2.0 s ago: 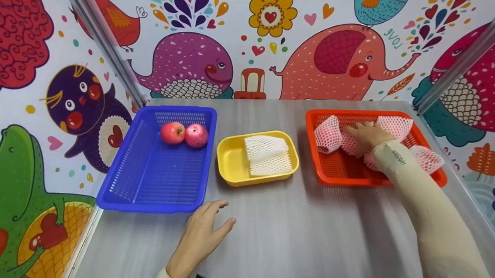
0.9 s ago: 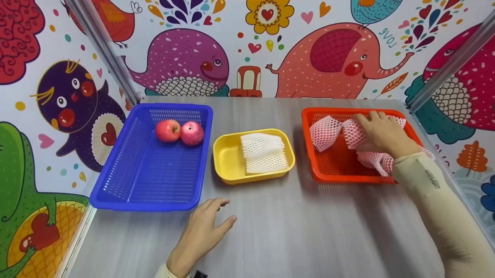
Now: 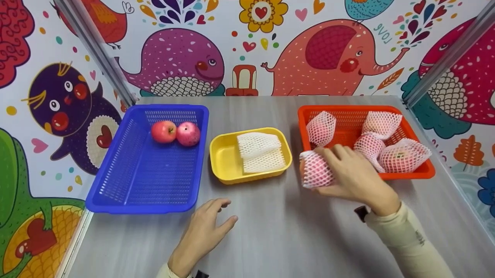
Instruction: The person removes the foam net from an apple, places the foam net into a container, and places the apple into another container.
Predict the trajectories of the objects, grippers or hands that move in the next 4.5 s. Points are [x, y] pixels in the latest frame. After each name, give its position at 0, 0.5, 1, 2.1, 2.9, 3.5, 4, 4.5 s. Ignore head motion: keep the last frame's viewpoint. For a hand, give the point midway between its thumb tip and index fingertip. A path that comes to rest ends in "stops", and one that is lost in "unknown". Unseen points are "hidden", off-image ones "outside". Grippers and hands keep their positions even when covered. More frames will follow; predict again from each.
red apple: [316, 170] [297, 193] [287, 200] [266, 207] [256, 207] [249, 206] [241, 209] [242, 213]
white foam net: [316, 170] [298, 193] [290, 200] [269, 207] [266, 207] [274, 203] [277, 179] [261, 157]
left hand: [234, 213] [236, 215] [246, 210] [265, 211] [257, 208] [252, 206] [244, 209] [244, 213]
right hand: [315, 174] [296, 196] [286, 203] [268, 211] [272, 211] [287, 203] [296, 180] [273, 158]

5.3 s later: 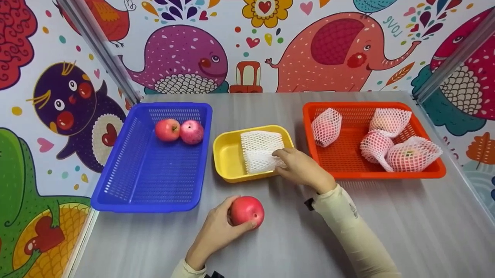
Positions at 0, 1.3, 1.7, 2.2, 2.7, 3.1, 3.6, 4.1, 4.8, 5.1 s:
red apple: [247, 212] [241, 203] [202, 167] [168, 138] [159, 150] [160, 151] [155, 167] [138, 184] stops
left hand: [250, 213] [241, 200] [202, 164] [167, 140] [154, 150] [154, 149] [155, 149] [188, 170] [217, 204] [218, 204]
right hand: [274, 165] [295, 194] [298, 197] [299, 201] [299, 206] [299, 207] [296, 211] stops

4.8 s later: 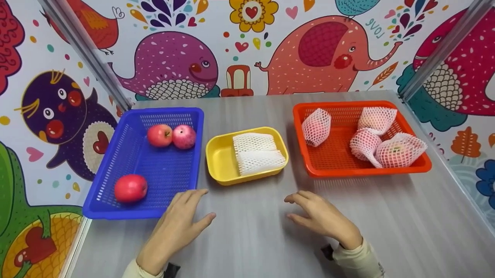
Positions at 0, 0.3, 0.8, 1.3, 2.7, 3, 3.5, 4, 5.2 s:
red apple: [365, 144] [365, 144] [365, 144] [365, 144] [365, 144] [360, 143] [358, 143] [356, 141] [349, 140]
white foam net: [366, 144] [366, 144] [366, 144] [366, 144] [366, 144] [360, 144] [358, 143] [356, 141] [352, 138]
left hand: [211, 206] [212, 207] [213, 207] [216, 209] [225, 219] [226, 221] [229, 222] stops
right hand: [287, 213] [288, 212] [313, 187] [351, 155] unknown

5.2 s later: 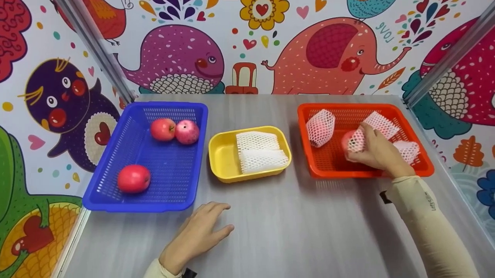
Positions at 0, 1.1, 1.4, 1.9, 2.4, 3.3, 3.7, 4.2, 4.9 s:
red apple: [354, 144] [310, 179] [295, 194] [284, 205] [279, 206] [266, 213] [265, 213] [262, 213] [257, 214]
white foam net: [358, 141] [319, 180] [303, 196] [291, 206] [288, 207] [272, 215] [271, 215] [270, 215] [280, 208]
left hand: [231, 221] [233, 221] [233, 222] [236, 222] [244, 215] [261, 214] [260, 215] [261, 214] [256, 215]
right hand: [352, 142] [308, 180] [294, 196] [281, 207] [277, 208] [266, 219] [266, 219] [265, 220] [286, 211]

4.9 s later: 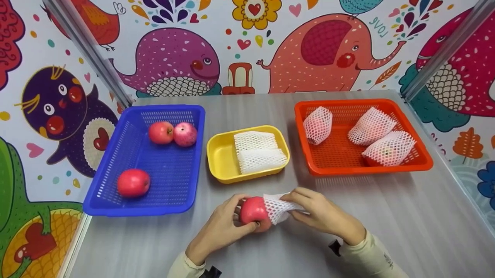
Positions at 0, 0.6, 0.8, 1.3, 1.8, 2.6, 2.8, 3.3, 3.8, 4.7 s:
red apple: [255, 213] [254, 219] [252, 220] [251, 222] [251, 221] [254, 220] [254, 220] [254, 221] [238, 206] [146, 149]
white foam net: [278, 207] [272, 185] [261, 175] [236, 159] [241, 162] [250, 160] [254, 159] stops
left hand: [255, 214] [253, 219] [252, 220] [251, 222] [252, 222] [254, 221] [255, 221] [254, 221] [236, 204] [143, 152]
right hand: [285, 210] [278, 189] [267, 179] [243, 160] [248, 167] [260, 166] [268, 173] [287, 187] [293, 191] [297, 198]

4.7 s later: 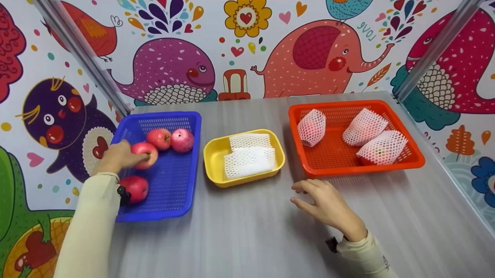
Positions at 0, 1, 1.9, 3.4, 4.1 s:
red apple: [144, 155] [145, 165] [135, 170] stops
apple wrapped in foam net: [382, 148] [382, 148] [382, 148] [382, 148] [373, 153]
left hand: [141, 158] [149, 152] [238, 208] [245, 211] [245, 215]
right hand: [292, 199] [287, 200] [283, 204] [326, 163] [368, 156]

